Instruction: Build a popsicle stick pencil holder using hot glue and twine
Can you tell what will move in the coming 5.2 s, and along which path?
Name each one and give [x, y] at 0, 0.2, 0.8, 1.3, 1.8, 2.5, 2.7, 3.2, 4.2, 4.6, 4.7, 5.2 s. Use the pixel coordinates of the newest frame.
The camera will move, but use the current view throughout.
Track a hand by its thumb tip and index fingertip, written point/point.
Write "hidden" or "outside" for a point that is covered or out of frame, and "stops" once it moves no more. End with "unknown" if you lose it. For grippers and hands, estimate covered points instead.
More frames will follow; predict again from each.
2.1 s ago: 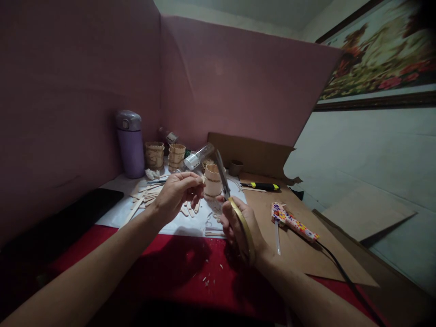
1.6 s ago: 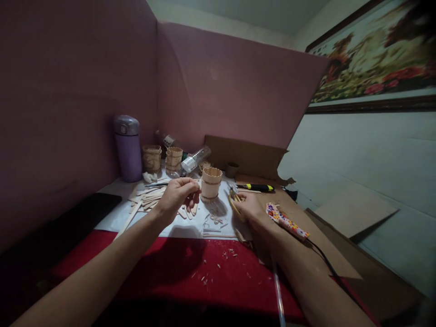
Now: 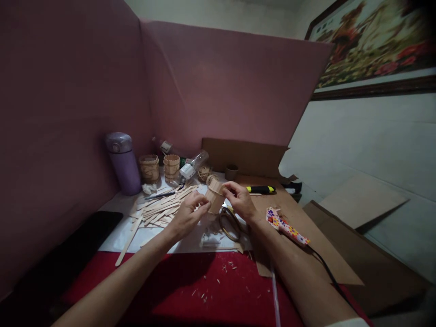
popsicle stick pencil holder with twine bands: [215, 196] [215, 196] [213, 195] [209, 197] [205, 198] [202, 200] [203, 200] [202, 201] [204, 200] [205, 201] stops
left hand: [210, 203]/[208, 210] [213, 199]/[209, 205] [214, 195]/[207, 192] [212, 196]/[213, 197] [211, 197]/[209, 194] [210, 197]/[211, 190] [210, 196]/[211, 191] [208, 193]/[210, 193] [209, 195]/[208, 190] [211, 196]/[208, 191] [212, 196]/[209, 191] [213, 199]/[210, 192]
right hand: [222, 189]/[219, 191] [223, 189]/[219, 191] [223, 189]/[220, 189] [220, 191]/[216, 181] [211, 200]/[206, 197] [211, 200]/[207, 199] [209, 200]/[207, 198] [210, 199]/[208, 199] [212, 197]/[212, 199] [219, 196]/[215, 199] [220, 198]/[213, 201] [217, 201]/[210, 199]

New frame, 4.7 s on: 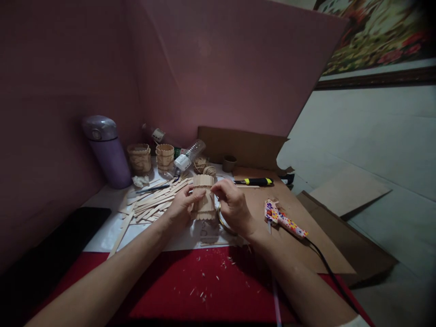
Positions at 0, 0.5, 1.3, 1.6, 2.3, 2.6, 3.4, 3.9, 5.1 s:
popsicle stick pencil holder with twine bands: [204, 197] [204, 199] [202, 198] [202, 198] [202, 198] [201, 198] [200, 197] [202, 199] [191, 187]
tiny cut piece of popsicle stick: hidden hidden hidden [207, 193] [207, 193] [206, 193] [205, 192] [204, 193] [220, 179]
left hand: [210, 191]/[206, 185] [212, 194]/[207, 186] [208, 190]/[207, 184] [207, 189]/[206, 184] [206, 189]/[207, 185] [205, 190]/[206, 186] [204, 188]/[205, 186] [204, 189]/[204, 187] [192, 180]/[193, 180]
right hand: [219, 193]/[212, 196] [216, 195]/[208, 193] [212, 194]/[207, 198] [211, 194]/[208, 197] [211, 194]/[208, 197] [209, 195]/[206, 194] [210, 195]/[205, 195] [211, 200]/[202, 193] [228, 186]/[218, 182]

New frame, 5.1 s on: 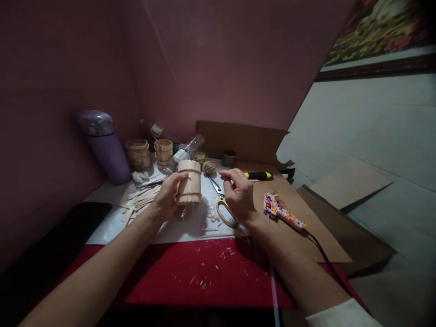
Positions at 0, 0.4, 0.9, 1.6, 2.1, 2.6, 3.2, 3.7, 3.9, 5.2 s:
popsicle stick pencil holder with twine bands: [189, 182] [201, 192] stops
tiny cut piece of popsicle stick: [219, 173] [204, 185] [206, 189] [205, 190] [206, 187] [207, 187] [208, 187] [211, 183] [212, 182] [206, 190]
left hand: [190, 175]/[192, 175] [204, 184]/[204, 180] [205, 186]/[203, 182] [205, 188]/[204, 181] [204, 185]/[203, 180] [201, 184]/[203, 180] [203, 185]/[202, 179] [201, 184]/[202, 178] [201, 183]/[202, 177] [205, 185]/[201, 178]
right hand: [227, 179]/[217, 176] [208, 188]/[203, 187] [209, 191]/[205, 193] [209, 192]/[205, 194] [212, 189]/[206, 189] [208, 198]/[202, 194] [213, 192]/[204, 188] [213, 192]/[206, 189] [219, 186]/[211, 184] [213, 198]/[205, 193]

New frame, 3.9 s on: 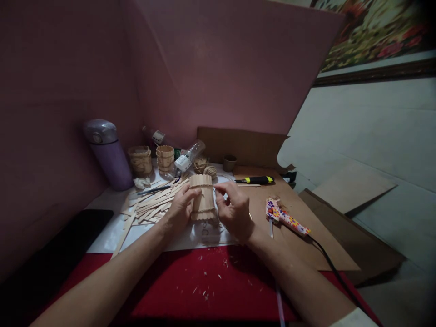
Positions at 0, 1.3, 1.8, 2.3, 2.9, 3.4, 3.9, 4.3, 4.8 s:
popsicle stick pencil holder with twine bands: [202, 197] [203, 199] [193, 189] [185, 186] [176, 182] [179, 183] [185, 187] [202, 200] [206, 201]
tiny cut piece of popsicle stick: [213, 187] [207, 195] [223, 187] [226, 184] hidden hidden [212, 203] [215, 195] [214, 197]
left hand: [202, 188]/[203, 183] [206, 191]/[203, 183] [194, 184]/[194, 177] unknown
right hand: [220, 192]/[213, 189] [215, 203]/[207, 198] [227, 189]/[222, 189] [229, 185]/[225, 189] [221, 209]/[217, 214] [218, 212]/[214, 215] [212, 204]/[214, 206] [215, 197]/[216, 195] [214, 197]/[216, 200]

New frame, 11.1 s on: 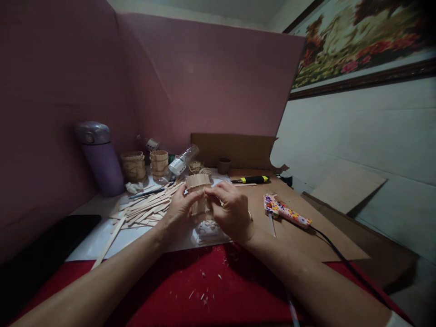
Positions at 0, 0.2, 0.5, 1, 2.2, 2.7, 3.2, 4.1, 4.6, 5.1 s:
popsicle stick pencil holder with twine bands: [200, 198] [200, 197] [201, 198] [201, 199] [200, 199] [200, 193] [200, 186] [192, 186] [201, 193] [201, 193]
tiny cut piece of popsicle stick: hidden hidden hidden hidden [202, 190] [205, 190] [210, 187] [218, 184] [217, 181] [214, 182]
left hand: [207, 189]/[200, 181] [208, 189]/[200, 182] [206, 190]/[200, 181] [206, 188]/[201, 183] [205, 188]/[204, 184] [206, 187]/[203, 181] [202, 183]/[197, 181] [200, 182]/[190, 179] [200, 183]/[197, 178] [207, 179]/[204, 185]
right hand: [209, 194]/[202, 194] [209, 195]/[202, 194] [209, 194]/[203, 196] [208, 196]/[200, 194] [211, 196]/[200, 191] [208, 192]/[205, 194] [212, 186]/[209, 191] [218, 181]/[217, 187] [218, 180]/[216, 186] [217, 181]/[214, 190]

